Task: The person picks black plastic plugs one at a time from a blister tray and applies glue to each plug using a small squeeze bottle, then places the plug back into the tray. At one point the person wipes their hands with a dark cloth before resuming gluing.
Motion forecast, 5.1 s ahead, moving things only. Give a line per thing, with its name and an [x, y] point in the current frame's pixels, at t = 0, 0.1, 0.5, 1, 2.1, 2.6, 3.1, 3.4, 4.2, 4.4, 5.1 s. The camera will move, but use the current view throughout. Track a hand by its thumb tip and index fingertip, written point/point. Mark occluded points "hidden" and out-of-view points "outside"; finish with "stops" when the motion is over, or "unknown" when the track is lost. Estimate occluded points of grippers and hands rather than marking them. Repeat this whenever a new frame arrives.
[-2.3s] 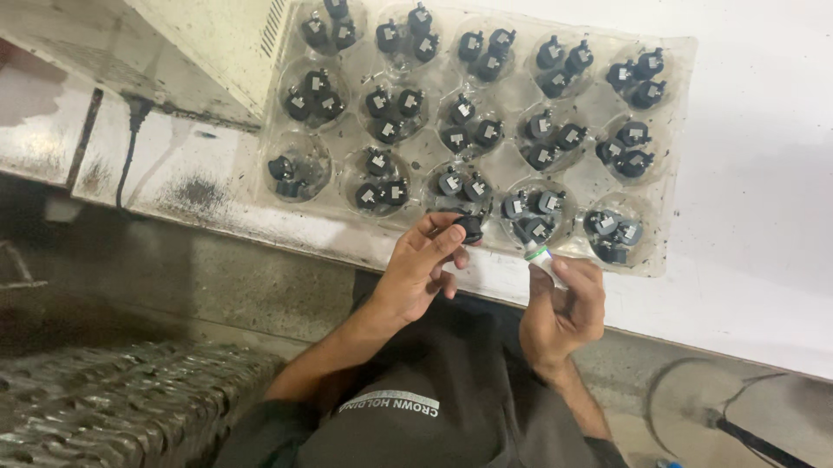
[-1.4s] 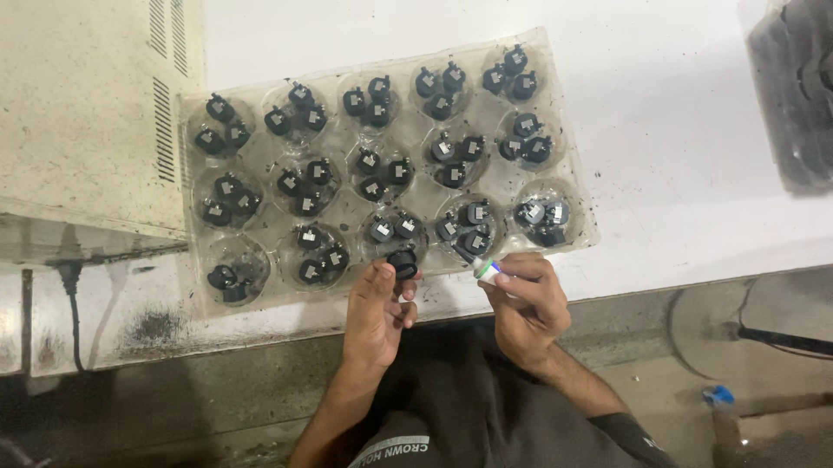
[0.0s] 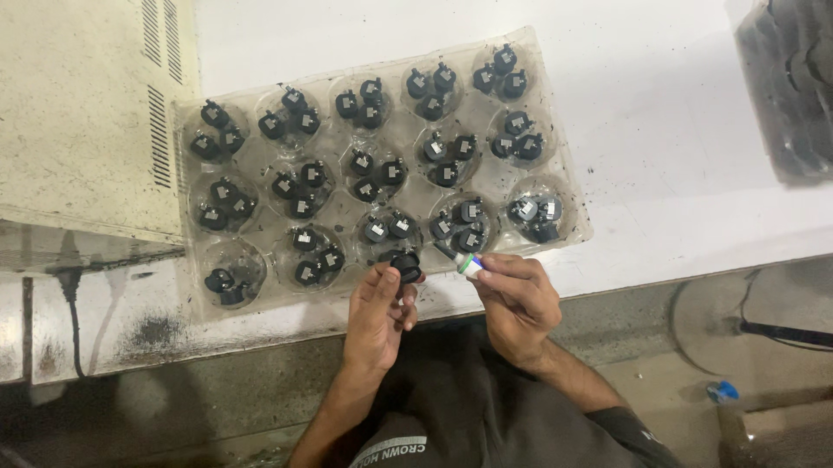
small white glue squeeze bottle: [469, 265] [468, 265] [463, 270] [464, 270] [458, 265] [457, 266] [455, 271] [454, 274] [472, 263] [466, 265] [449, 279]
black plastic plug: [406, 266] [407, 266] [409, 268] [410, 262] [412, 264] [412, 265] [408, 266] [405, 268] [301, 264] [241, 268] [251, 264]
left hand: [387, 273]/[401, 271] [389, 273]/[402, 270] [392, 273]/[402, 269] [401, 269]/[405, 262] [409, 271]/[412, 261] [406, 271]/[411, 263] [404, 273]/[412, 262] [397, 272]/[411, 265] [315, 266]/[305, 253] [268, 261]/[247, 256] [217, 265]/[196, 268]
right hand: [476, 278]/[483, 272] [475, 279]/[482, 273] [472, 284]/[477, 277] [472, 283]/[479, 279] [465, 275]/[470, 273] [463, 276]/[470, 274] [461, 281]/[468, 279] [462, 283]/[467, 283] [480, 273]/[484, 265] [474, 273]/[478, 267] [461, 292]/[466, 282]

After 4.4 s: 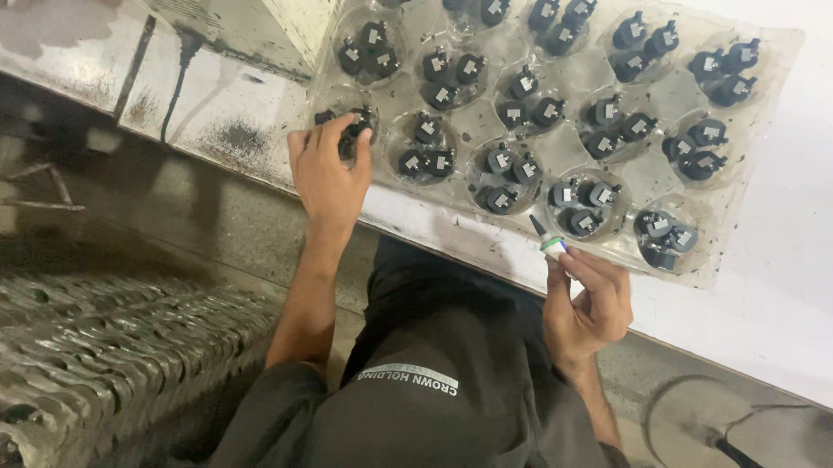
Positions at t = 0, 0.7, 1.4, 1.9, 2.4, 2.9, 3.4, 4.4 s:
small white glue squeeze bottle: [554, 248] [534, 252] [529, 249] [530, 226] [534, 239] [576, 260] [547, 254] [555, 261]
black plastic plug: [325, 120] [312, 125] [305, 122] [366, 135] [429, 163] [518, 203] [523, 200] [519, 223]
left hand: [368, 135]/[354, 119] [317, 112]/[296, 104] [308, 118]/[292, 106] [362, 115]/[376, 114] [485, 290]/[497, 266] [498, 219]/[508, 185] [503, 220]/[516, 181] [502, 225]/[507, 210]
right hand: [555, 260]/[568, 257] [534, 270]/[550, 264] [529, 269]/[545, 260] [521, 243]/[544, 231] [531, 258]/[541, 257] [571, 273]/[586, 276] [543, 264]/[557, 268] [550, 272]/[562, 282]

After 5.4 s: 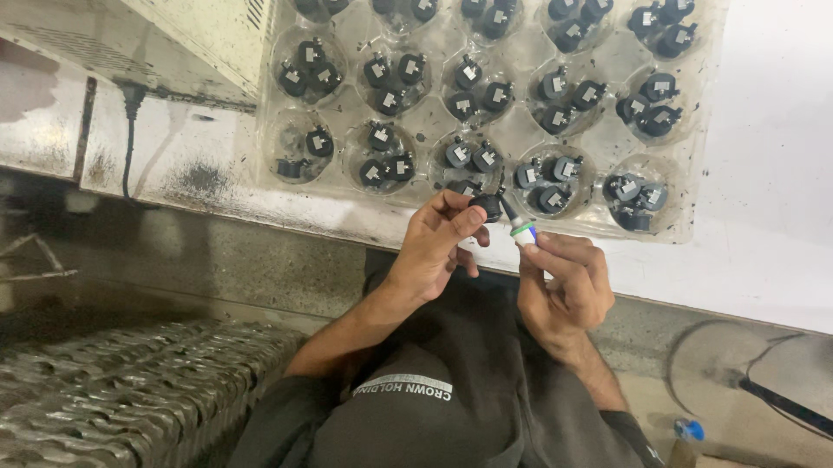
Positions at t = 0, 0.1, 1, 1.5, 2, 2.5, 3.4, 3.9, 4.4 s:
small white glue squeeze bottle: [523, 234] [523, 234] [528, 233] [535, 218] [572, 224] [571, 226] [533, 236] [525, 235] [524, 237]
black plastic plug: [485, 208] [486, 208] [445, 197] [289, 141] stops
black plastic plug: [289, 168] [289, 168] [289, 168] [291, 166] [293, 164] [295, 162] [481, 185] stops
left hand: [476, 213]/[472, 206] [476, 214]/[471, 206] [444, 203]/[435, 188] [312, 139]/[297, 130] [294, 144]/[273, 152] [308, 168]/[283, 161] [472, 208]/[476, 166] stops
right hand: [523, 244]/[535, 250] [522, 244]/[534, 250] [530, 246]/[539, 241] [538, 233]/[550, 227] [569, 234]/[583, 228] [572, 235]/[584, 220] [532, 243]/[551, 243] [525, 239]/[540, 239] [530, 245]/[540, 243]

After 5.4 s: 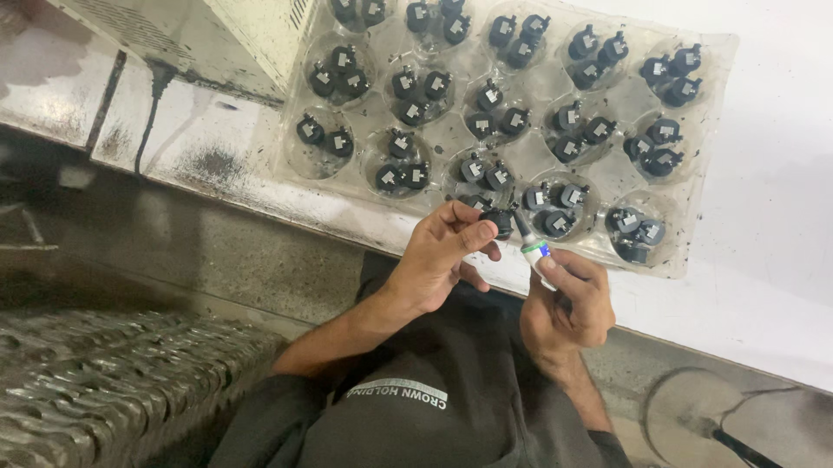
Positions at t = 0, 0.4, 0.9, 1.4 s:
small white glue squeeze bottle: [536, 255] [532, 252] [527, 261] [685, 242]
black plastic plug: [496, 222] [492, 221] [486, 223] [328, 167]
left hand: [481, 229]/[480, 218] [478, 228]/[479, 220] [470, 220]/[474, 227] [346, 179]/[323, 160]
right hand: [538, 262]/[550, 262] [533, 262]/[546, 263] [528, 268]/[537, 270] [680, 248]/[699, 252]

